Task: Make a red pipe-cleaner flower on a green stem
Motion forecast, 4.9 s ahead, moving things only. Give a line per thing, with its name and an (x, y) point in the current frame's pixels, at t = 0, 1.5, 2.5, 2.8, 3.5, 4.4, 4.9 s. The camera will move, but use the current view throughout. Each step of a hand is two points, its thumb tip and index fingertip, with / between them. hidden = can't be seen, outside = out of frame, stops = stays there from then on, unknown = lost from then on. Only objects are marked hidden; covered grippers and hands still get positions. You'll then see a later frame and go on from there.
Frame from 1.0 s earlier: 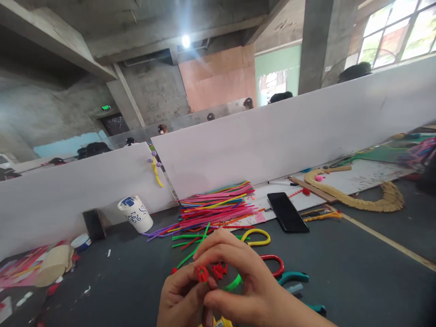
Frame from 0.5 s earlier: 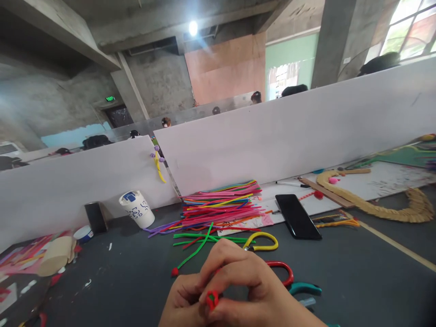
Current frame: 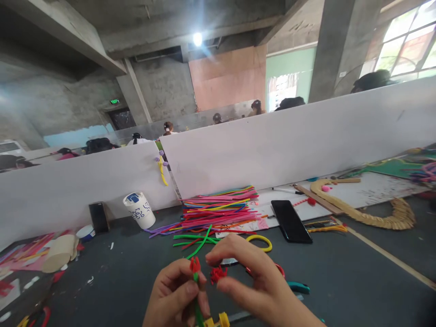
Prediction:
red pipe-cleaner flower on green stem: (196, 280) outside outside outside outside outside outside
yellow hot glue gun: (219, 322) (222, 280) outside outside outside outside outside
left hand: (201, 282)/(202, 284) outside (186, 325)/(184, 326) (186, 325)/(180, 326) (189, 326)/outside stops
right hand: (212, 279)/(210, 271) (226, 293)/(241, 282) outside unknown

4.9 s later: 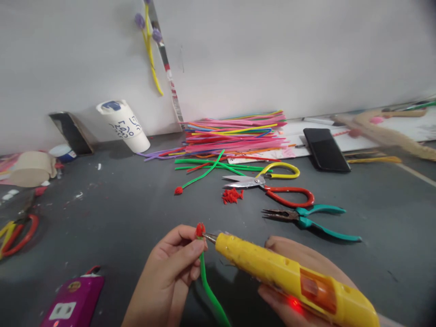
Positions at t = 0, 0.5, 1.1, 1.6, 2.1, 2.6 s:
red pipe-cleaner flower on green stem: (202, 263) (194, 261) (194, 269) (198, 267) (208, 265) (213, 274)
yellow hot glue gun: (292, 277) (286, 271) (251, 250) (252, 256) stops
small red pipe-cleaner petal: hidden hidden hidden hidden (228, 235) (222, 244)
left hand: (208, 239)/(200, 241) (199, 233)/(189, 232) (204, 235)/(198, 254) (205, 238)/(201, 254) (210, 236)/(209, 250) (218, 242)/(214, 253)
right hand: (261, 280)/(258, 287) (264, 270)/(263, 279) (242, 244)/(270, 269) (233, 194)/(235, 189) (228, 230)/(226, 234) (233, 241)/(232, 251)

